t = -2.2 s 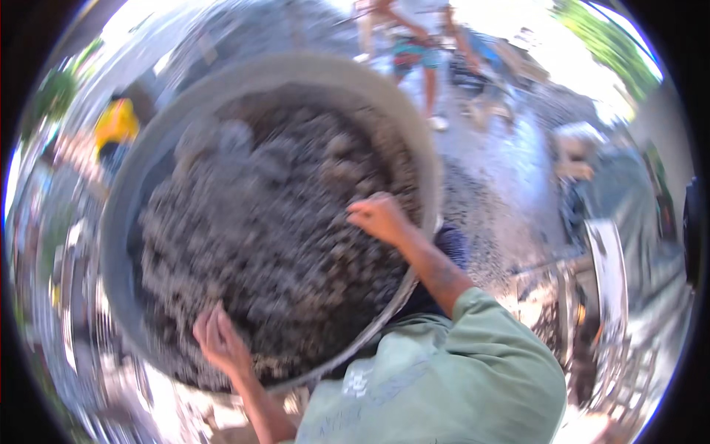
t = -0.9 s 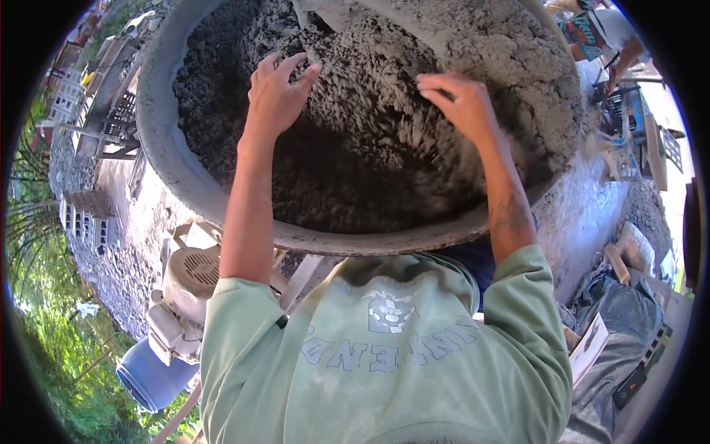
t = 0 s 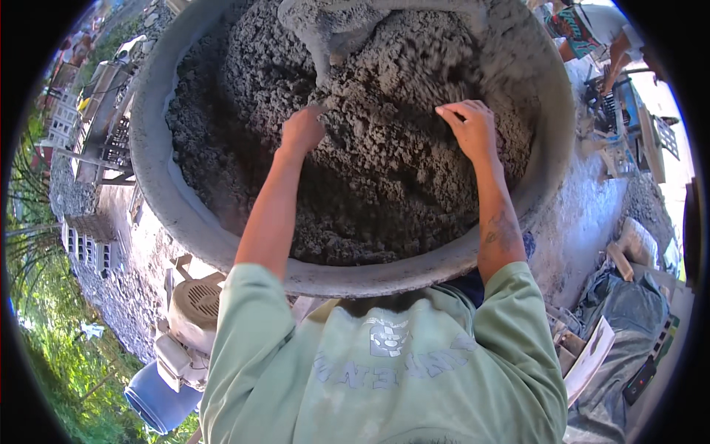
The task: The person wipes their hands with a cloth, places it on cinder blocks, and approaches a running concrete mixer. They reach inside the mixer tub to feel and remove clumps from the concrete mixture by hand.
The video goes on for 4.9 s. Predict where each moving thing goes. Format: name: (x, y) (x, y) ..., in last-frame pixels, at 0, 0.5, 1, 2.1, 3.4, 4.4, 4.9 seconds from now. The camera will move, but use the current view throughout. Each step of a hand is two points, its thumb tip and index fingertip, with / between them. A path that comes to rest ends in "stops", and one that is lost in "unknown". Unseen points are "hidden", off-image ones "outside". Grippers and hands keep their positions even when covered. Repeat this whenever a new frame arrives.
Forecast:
dark gray concrete clump: hidden (330, 142) (354, 151) (363, 254) hidden (302, 325) hidden
small gray concrete clump: hidden (421, 88) (431, 85) (384, 246) (375, 236) (282, 313) hidden
left hand: (318, 119)/(322, 106) (336, 134)/(333, 120) (344, 159)/(342, 144) (363, 256)/(354, 246) (375, 262)/(374, 204) (263, 325)/(266, 301) (254, 220)/(191, 191)
right hand: (438, 109)/(445, 106) (415, 96)/(418, 82) (432, 97)/(433, 82) (379, 233)/(374, 220) (401, 179)/(350, 190) (458, 191)/(476, 158) (461, 201)/(459, 179)

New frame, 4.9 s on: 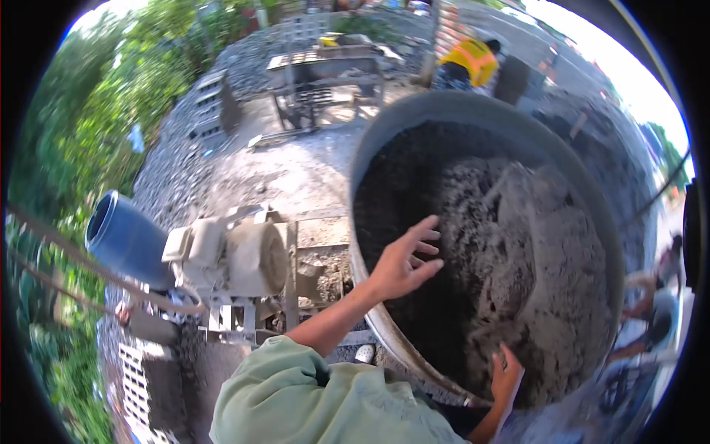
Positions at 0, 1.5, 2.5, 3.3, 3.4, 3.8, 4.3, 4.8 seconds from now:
left hand: (434, 260)/(426, 214) (434, 207)/(434, 199) (435, 214)/(439, 207) (436, 197)/(435, 179) (434, 196)/(433, 178) (432, 193)/(431, 178) (398, 162)/(395, 139) (414, 167)/(408, 151)
right hand: (496, 356)/(504, 345) (540, 333)/(542, 332) (556, 334)/(549, 332) (562, 336)/(549, 339) (562, 335)/(549, 338) (560, 335)/(547, 337) (569, 342)/(566, 335) (582, 362)/(581, 347)

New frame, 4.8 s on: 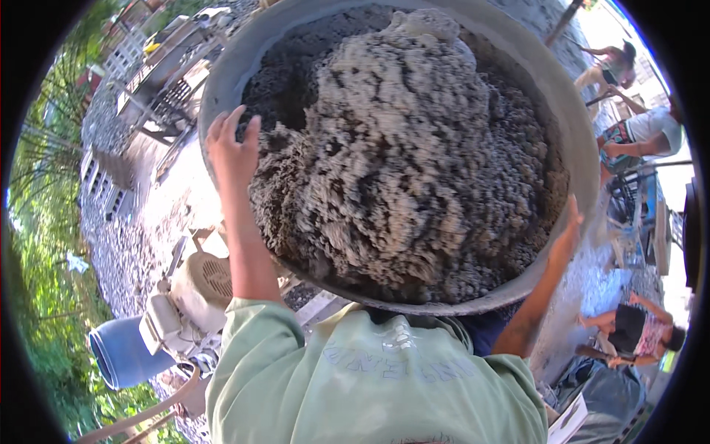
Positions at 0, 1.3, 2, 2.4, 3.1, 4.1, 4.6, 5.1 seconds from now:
rounded gray concrete clump: hidden hidden (331, 120) (377, 121) (410, 240) (405, 295) (391, 228) (229, 153)
small gray concrete clump: hidden hidden hidden hidden (467, 259) (426, 293) (408, 204) hidden
left hand: (257, 118)/(241, 107) (296, 129)/(294, 118) (323, 118)/(311, 112) (386, 129)/(381, 120) (417, 248)/(417, 238) (402, 284)/(402, 275) (388, 211)/(400, 220) (199, 181)/(200, 177)
right hand: (581, 218)/(571, 197) (481, 197)/(481, 178) (499, 196)/(508, 172) (510, 188)/(520, 174) (481, 283)/(473, 273) (434, 288)/(427, 269) (407, 217)/(406, 202) (501, 199)/(504, 206)

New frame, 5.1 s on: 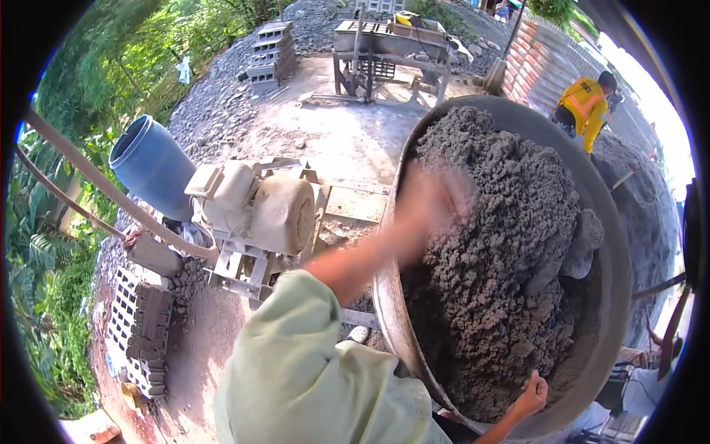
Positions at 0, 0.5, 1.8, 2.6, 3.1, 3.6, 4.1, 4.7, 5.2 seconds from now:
left hand: (424, 188)/(426, 186) (392, 115)/(399, 115) (403, 192)/(406, 186) (399, 193)/(402, 188) (398, 193)/(400, 188) (398, 195)/(401, 189) (453, 218)/(461, 210) (447, 200)/(457, 194) (451, 184)/(452, 179)
right hand: (539, 368)/(535, 373) (556, 325)/(560, 318) (476, 294)/(490, 285) (491, 336)/(513, 329) (484, 334)/(500, 327) (487, 335)/(503, 328) (485, 332)/(498, 324) (508, 324)/(516, 321) (518, 317)/(520, 315)

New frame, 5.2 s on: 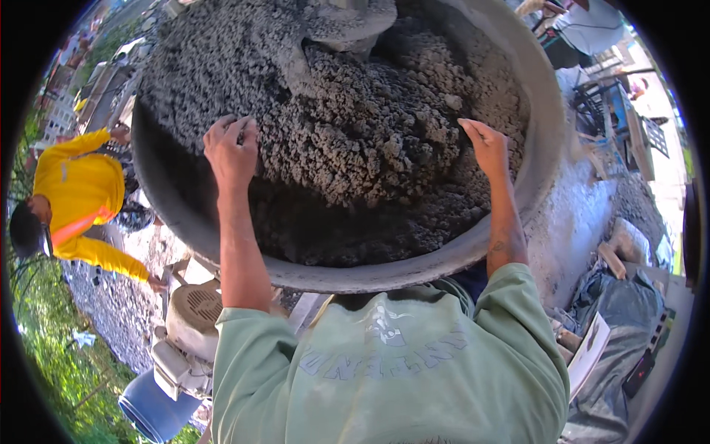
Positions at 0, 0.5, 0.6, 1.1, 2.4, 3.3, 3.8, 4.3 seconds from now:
left hand: (250, 123)/(244, 118) (232, 126)/(225, 117) (220, 129)/(212, 120) (159, 162)/(146, 149) (273, 186)/(277, 169) (370, 259)/(382, 260) (392, 240)/(394, 230) (402, 240)/(408, 225)
right hand: (465, 124)/(464, 119) (491, 116)/(474, 107) (491, 115)/(473, 106) (432, 119)/(424, 109) (371, 162)/(376, 150) (439, 220)/(444, 195) (476, 198)/(483, 189) (493, 154)/(491, 151)

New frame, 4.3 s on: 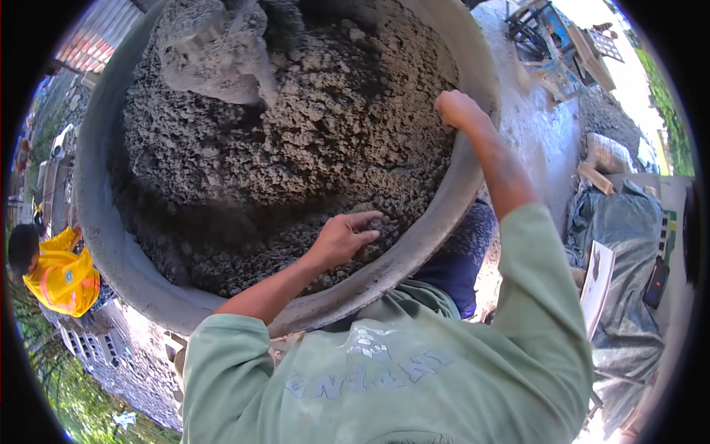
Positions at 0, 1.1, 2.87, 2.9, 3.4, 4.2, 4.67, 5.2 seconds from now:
dark gray concrete clump: (372, 225) (266, 213) hidden hidden hidden hidden hidden hidden
pale gray concrete clump: (439, 105) (391, 135) hidden hidden hidden hidden hidden hidden
left hand: (377, 236)/(378, 218) (272, 225)/(264, 210) (104, 305)/(85, 302) (104, 302)/(86, 299) (158, 290)/(137, 281) (169, 299)/(160, 291) (227, 277)/(234, 261) (323, 268)/(329, 256)
right hand: (446, 115)/(444, 112) (399, 137)/(393, 130) (381, 143)/(392, 110) (382, 150)/(393, 118) (390, 172)/(409, 140) (371, 202)/(379, 185) (397, 188)/(404, 170) (395, 194)/(405, 177)

